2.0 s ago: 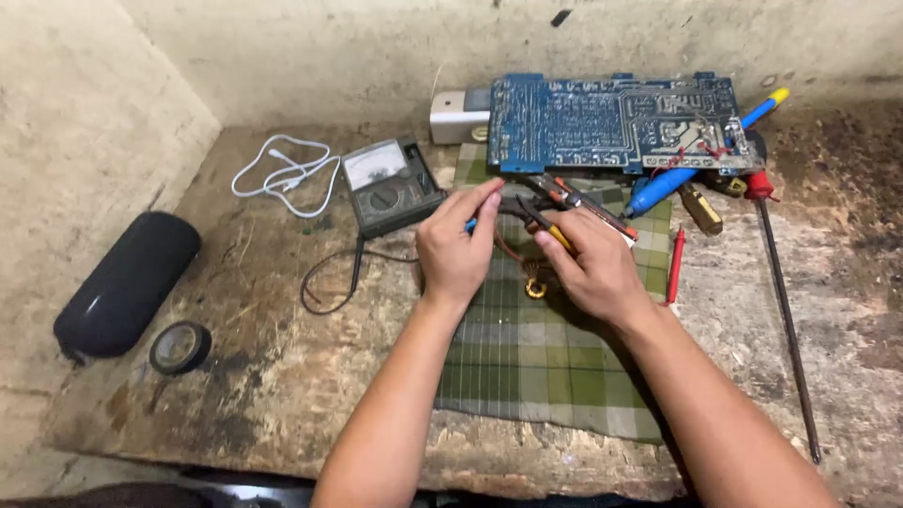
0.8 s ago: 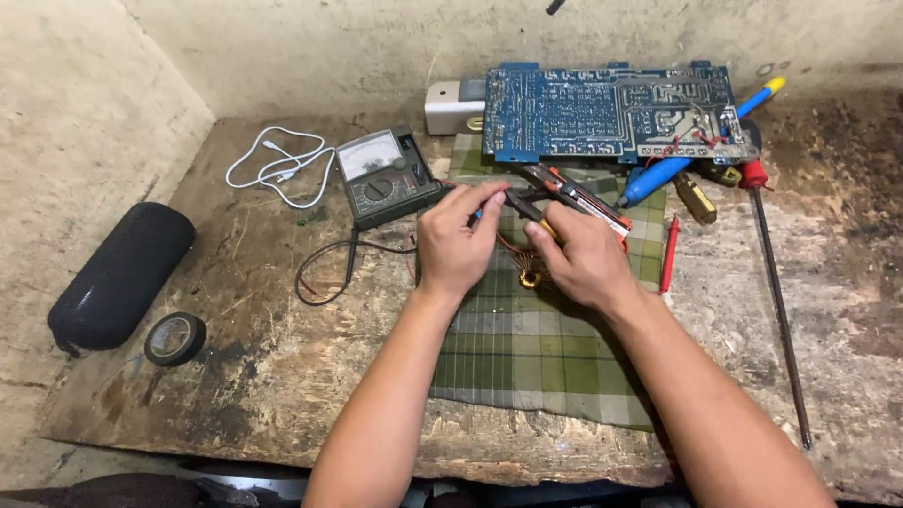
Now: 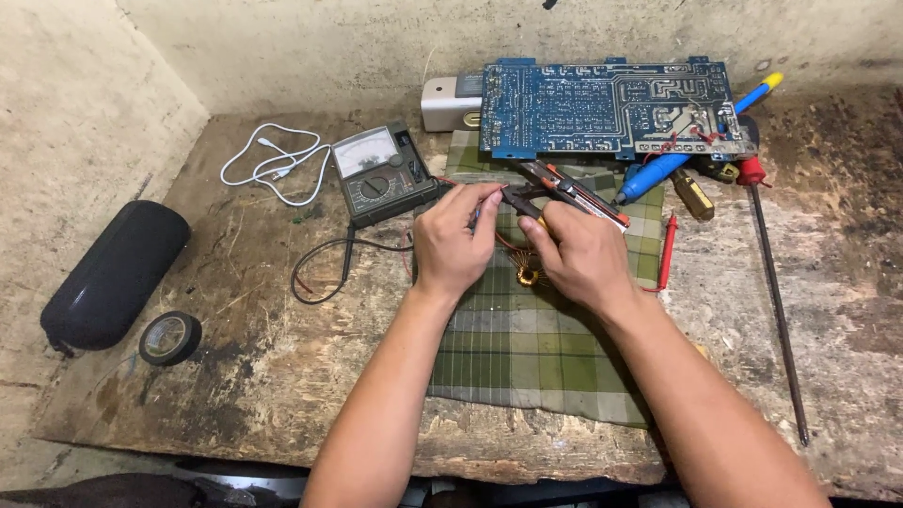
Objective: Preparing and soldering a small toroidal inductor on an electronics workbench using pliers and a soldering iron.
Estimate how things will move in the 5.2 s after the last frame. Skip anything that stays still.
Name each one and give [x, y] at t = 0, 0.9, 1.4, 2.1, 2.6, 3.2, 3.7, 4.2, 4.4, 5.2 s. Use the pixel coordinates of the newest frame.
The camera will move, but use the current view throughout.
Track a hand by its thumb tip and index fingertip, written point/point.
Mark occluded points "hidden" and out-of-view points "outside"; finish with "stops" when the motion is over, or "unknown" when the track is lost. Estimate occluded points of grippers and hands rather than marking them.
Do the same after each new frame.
yellow-handled pliers: [540, 222] [601, 225] [638, 227] [638, 227] [638, 227] hidden hidden hidden hidden hidden
orange and black utility knife: [578, 195] [578, 195] [578, 195] [578, 195] [578, 195] [556, 190] [553, 180] [531, 186] [545, 172] [543, 180]
short thin red wire: [501, 189] [525, 202] [537, 215] [531, 212] [512, 207] [493, 202] [490, 201] [485, 218] stops
left hand: [498, 195]/[504, 191] [520, 204]/[524, 202] [530, 218]/[533, 212] [527, 215]/[531, 209] [481, 189]/[488, 183] [485, 185]/[480, 182] [499, 189]/[493, 175] stops
right hand: [524, 225]/[551, 237] [575, 204]/[576, 185] [546, 216]/[543, 211] [574, 200]/[569, 199] [681, 204]/[691, 196] [572, 212]/[582, 181] [558, 205]/[561, 167] [542, 208]/[542, 166] [552, 197]/[556, 156] [548, 202]/[551, 163]

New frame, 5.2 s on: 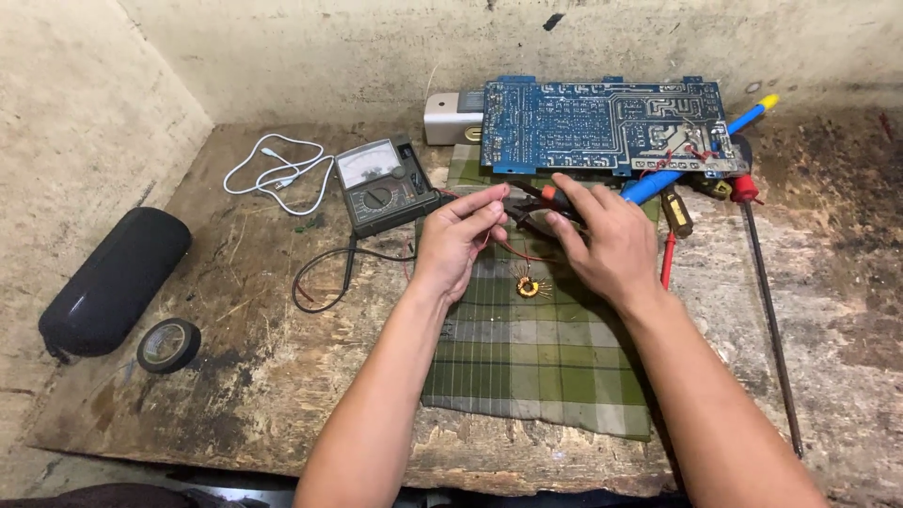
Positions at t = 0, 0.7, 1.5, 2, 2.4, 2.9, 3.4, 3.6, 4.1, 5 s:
orange and black utility knife: [560, 199] [550, 206] hidden hidden hidden [565, 207] [562, 206] [568, 207] [567, 206] [580, 195]

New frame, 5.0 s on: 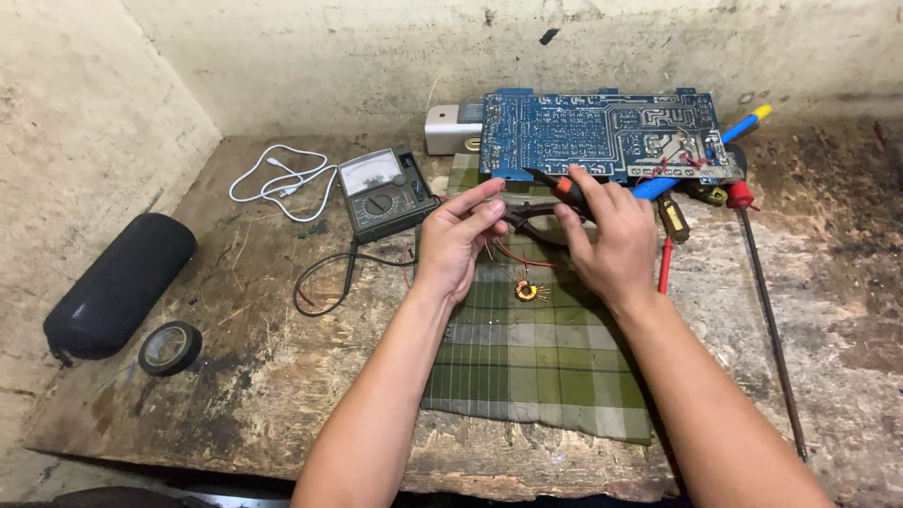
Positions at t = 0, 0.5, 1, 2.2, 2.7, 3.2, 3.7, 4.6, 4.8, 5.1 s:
orange and black utility knife: [573, 192] [553, 205] [560, 194] [552, 197] [555, 201] [550, 203] [556, 200] [564, 194] stops
right hand: [558, 210]/[567, 171] [543, 218]/[550, 177] [547, 215]/[555, 176] [545, 217]/[552, 176] [543, 219]/[549, 178] [543, 218]/[550, 177] [544, 220]/[551, 178] [550, 213]/[560, 173] stops

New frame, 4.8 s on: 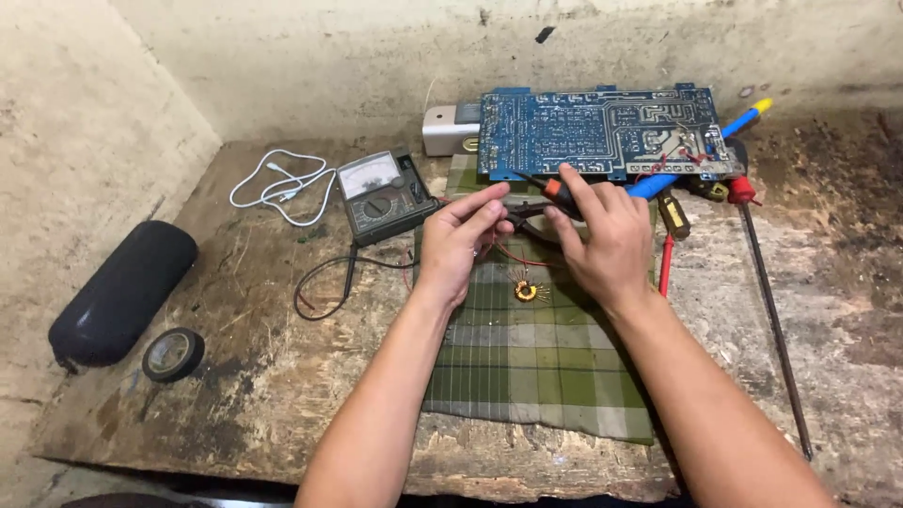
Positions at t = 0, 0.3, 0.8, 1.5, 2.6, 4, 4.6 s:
orange and black utility knife: [562, 193] [558, 199] [550, 201] [548, 208] [549, 207] [620, 248] [620, 248]
short thin red wire: [495, 230] [495, 223] [490, 226] [489, 235] [488, 230] [536, 235] [442, 201]
left hand: [497, 205]/[498, 185] [495, 203]/[499, 188] [492, 203]/[496, 184] [496, 209]/[500, 188] [494, 206]/[499, 183] [523, 243]/[527, 235] [450, 206]/[448, 205]
right hand: [548, 212]/[561, 170] [546, 213]/[559, 172] [539, 219]/[549, 177] [542, 222]/[546, 182] [540, 222]/[545, 181] [546, 236]/[544, 230] [539, 234]/[532, 223]

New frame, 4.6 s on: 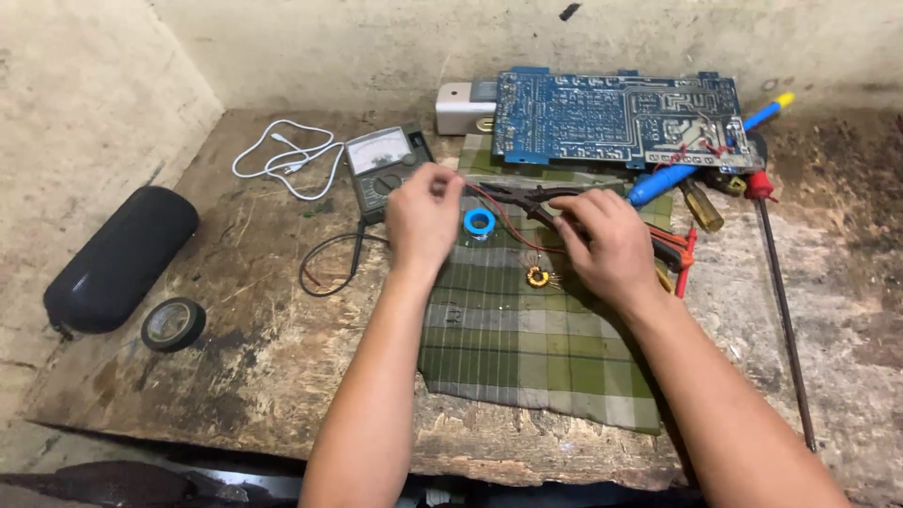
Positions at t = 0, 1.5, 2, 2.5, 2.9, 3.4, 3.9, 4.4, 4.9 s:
orange soldering iron: hidden hidden hidden [880, 119] [632, 205] [614, 224] stops
short thin red wire: [459, 179] [461, 192] [475, 191] [480, 218] [484, 239] stops
left hand: [466, 185]/[465, 184] [461, 194]/[460, 191] [466, 199]/[471, 191] [469, 224]/[468, 211] [482, 244]/[477, 245] [483, 250]/[483, 253] stops
right hand: [557, 218]/[551, 206] [819, 122]/[823, 127] unknown

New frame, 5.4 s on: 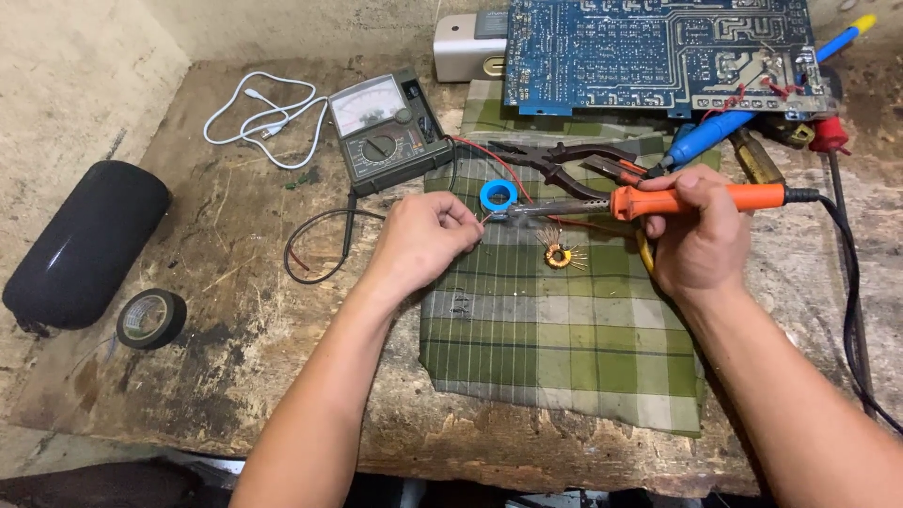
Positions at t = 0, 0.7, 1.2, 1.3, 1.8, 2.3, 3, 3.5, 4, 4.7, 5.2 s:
orange soldering iron: [642, 203] [641, 203] [640, 203] [640, 203] [640, 203] [638, 203] [639, 202] [637, 203] [640, 203] [660, 193] [813, 161]
short thin red wire: [484, 220] [483, 221] [483, 220] [483, 220] [482, 220] [481, 220] [481, 219] [481, 219] [480, 217] [452, 171] hidden
left hand: [477, 232]/[478, 235] [476, 234]/[475, 235] [475, 234]/[476, 237] [474, 233]/[475, 236] [467, 234]/[473, 233] [470, 234]/[473, 232] [470, 228]/[470, 234] [468, 227]/[472, 236] [469, 227]/[469, 233] [440, 185]/[441, 189] [443, 185]/[444, 189]
right hand: [687, 182]/[672, 195] [687, 185]/[677, 196] [684, 184]/[664, 196] [685, 185]/[665, 196] [684, 183]/[668, 194] [683, 182]/[664, 196] [683, 183]/[669, 197] [680, 184]/[663, 198] [687, 183]/[651, 182] [714, 172]/[668, 176] [899, 145]/[848, 180]

